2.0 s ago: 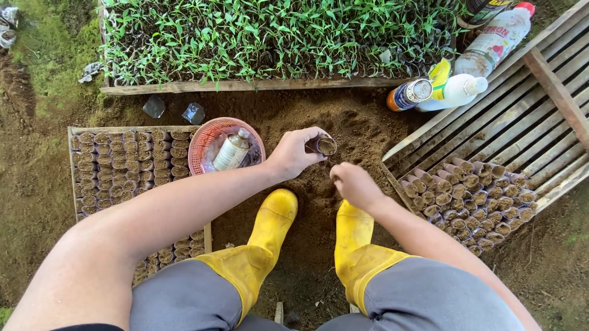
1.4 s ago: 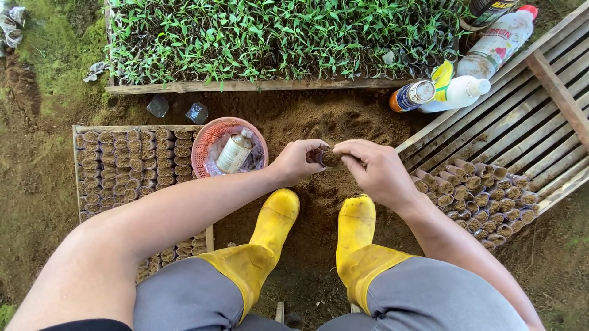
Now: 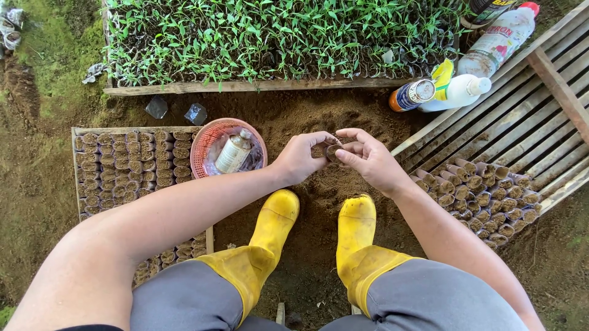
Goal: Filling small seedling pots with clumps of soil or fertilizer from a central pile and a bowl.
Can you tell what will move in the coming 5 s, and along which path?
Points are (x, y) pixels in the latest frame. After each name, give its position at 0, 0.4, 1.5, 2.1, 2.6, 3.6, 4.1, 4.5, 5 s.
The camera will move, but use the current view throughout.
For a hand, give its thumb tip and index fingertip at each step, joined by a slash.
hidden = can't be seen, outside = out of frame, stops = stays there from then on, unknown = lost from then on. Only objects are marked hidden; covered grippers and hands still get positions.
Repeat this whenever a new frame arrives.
small plastic seedling bag: (331, 152) (333, 152) (335, 159) (332, 160) (332, 158) (328, 159) (327, 157) (325, 157) (326, 163)
left hand: (335, 161)/(341, 145) (342, 164)/(344, 143) (337, 169)/(333, 156) (344, 172)/(344, 154) (338, 169)/(341, 153) (336, 172)/(337, 151) (336, 169)/(338, 151) (337, 171)/(342, 153) (333, 173)/(341, 160)
right hand: (340, 152)/(339, 132) (341, 152)/(343, 133) (339, 158)/(339, 142) (332, 161)/(335, 140) (331, 162)/(333, 138) (347, 146)/(344, 146) (333, 153)/(334, 136) (328, 158)/(332, 135) (327, 164)/(334, 140)

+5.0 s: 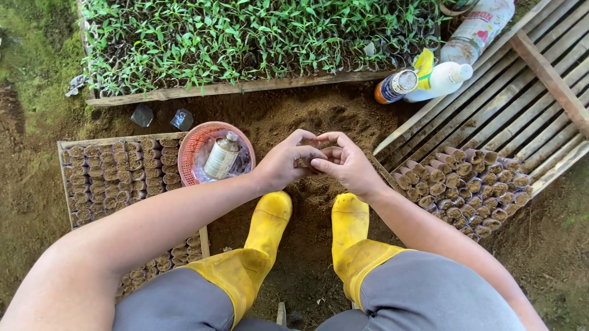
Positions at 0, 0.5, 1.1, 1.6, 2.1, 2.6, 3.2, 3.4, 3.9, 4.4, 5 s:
small plastic seedling bag: (310, 161) (323, 161) (390, 156) (441, 154) (437, 161) (431, 162) (432, 163) (436, 164) (439, 166) (434, 168) (434, 168)
left hand: (318, 170)/(325, 157) (327, 173)/(335, 159) (383, 164)/(397, 151) (430, 161)/(443, 150) (427, 165)/(437, 146) (417, 163)/(433, 151) (431, 172)/(437, 152) (438, 155)/(437, 151) (424, 148)/(431, 152) (421, 149)/(430, 151) (426, 144)/(430, 150)
right hand: (311, 162)/(317, 138) (325, 160)/(330, 137) (418, 155)/(417, 146) (456, 159)/(452, 157) (448, 161)/(444, 164) (442, 161)/(437, 164) (435, 164)/(424, 158) (444, 170)/(431, 157) (455, 176)/(438, 156) (438, 157)/(432, 148) (436, 154)/(437, 144)

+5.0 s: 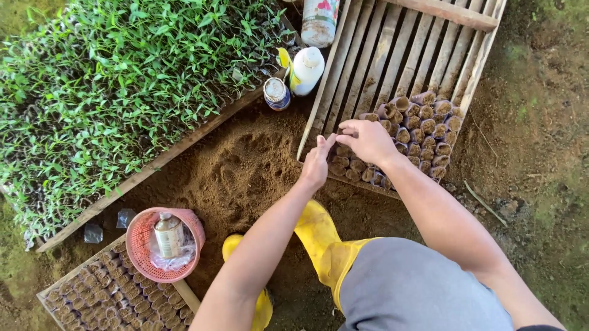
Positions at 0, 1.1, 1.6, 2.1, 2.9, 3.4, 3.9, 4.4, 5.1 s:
small plastic seedling bag: hidden hidden hidden (205, 227) (202, 213) (196, 207) (191, 211) (195, 214) (200, 211)
left hand: (318, 135)/(336, 134) (171, 246)/(176, 246) (169, 242)/(166, 242) (203, 224)/(204, 228) (185, 211)/(183, 211) (188, 210)/(188, 213) (180, 207)/(185, 207) (191, 210)/(193, 211) (194, 210)/(200, 211)
right hand: (338, 137)/(338, 126) (149, 247)/(154, 245) (196, 238)/(197, 234) (195, 225)/(194, 222) (208, 199)/(210, 209) (201, 194)/(206, 207) (199, 213)/(199, 221) (198, 213)/(195, 221) (201, 216)/(202, 218)

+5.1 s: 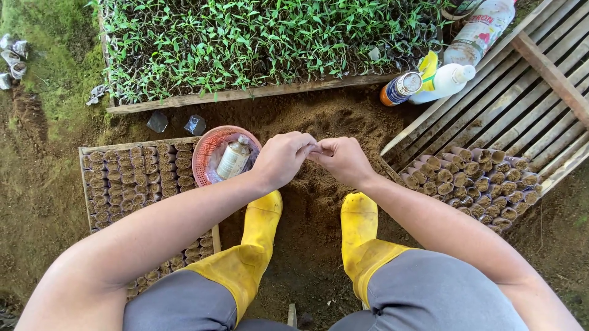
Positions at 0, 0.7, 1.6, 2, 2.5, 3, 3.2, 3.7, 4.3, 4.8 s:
left hand: (313, 146)/(315, 151) (306, 148)/(307, 153) (295, 172)/(306, 156) (293, 169)/(305, 157) (300, 166)/(304, 162) (293, 168)/(307, 159) (293, 166)/(303, 160) (298, 167)/(308, 159) (299, 169)/(307, 162) (317, 172)/(321, 169)
right hand: (310, 155)/(309, 158) (305, 155)/(301, 158) (323, 169)/(316, 155) (329, 164)/(325, 157) (321, 141)/(311, 137) (339, 178)/(334, 169) (334, 169)/(328, 166) (332, 156)/(323, 150) (325, 148)/(318, 143) (326, 161)/(310, 155)

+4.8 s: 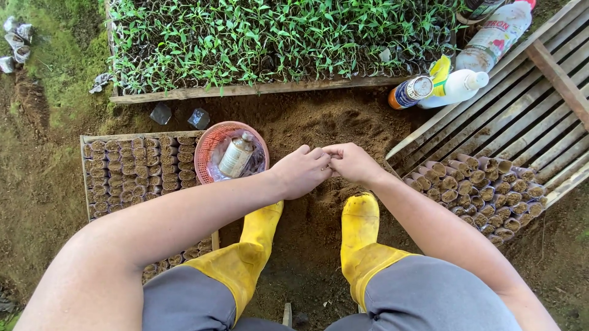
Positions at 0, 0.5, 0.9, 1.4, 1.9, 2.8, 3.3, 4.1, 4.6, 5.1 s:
small plastic seedling bag: (315, 153) (318, 154) (321, 155) (325, 156) (328, 162) (327, 161) (328, 159) (326, 153) stops
left hand: (321, 174)/(325, 171) (310, 122)/(329, 130) (311, 120)/(338, 145) (347, 168)/(342, 156) (334, 182)/(344, 156) (342, 174)/(343, 159) (344, 171)/(346, 157) (340, 167)/(341, 148) (337, 166)/(339, 148) (327, 177)/(330, 153)
right hand: (330, 163)/(314, 156) (326, 154)/(316, 142) (323, 157)/(325, 147) (335, 155)/(333, 151) (330, 165)/(336, 152) (331, 160)/(332, 152) (334, 156)/(334, 149) (343, 123)/(343, 122) (338, 188)/(333, 181) (344, 151)/(335, 143)

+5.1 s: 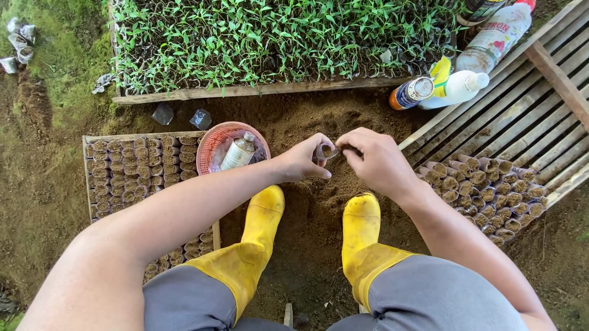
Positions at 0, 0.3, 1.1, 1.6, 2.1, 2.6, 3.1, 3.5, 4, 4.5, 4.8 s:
small plastic seedling bag: (324, 153) (326, 153) (332, 155) (331, 157) (334, 158) stops
left hand: (328, 177)/(331, 153) (332, 178)/(336, 153) (347, 168)/(348, 151) (349, 160)/(347, 154) (344, 167)/(346, 154) (344, 168)/(341, 156) (342, 167)/(345, 149) (346, 166)/(350, 147) (347, 170)/(347, 151) stops
right hand: (346, 151)/(336, 143) (339, 154)/(334, 146) (339, 154)/(346, 151) (338, 154)/(340, 149) (332, 161)/(342, 151) (336, 153)/(337, 151) (343, 148)/(342, 143) (335, 150)/(347, 140) (339, 150)/(343, 150) (337, 153)/(343, 150) (336, 157)/(343, 150)

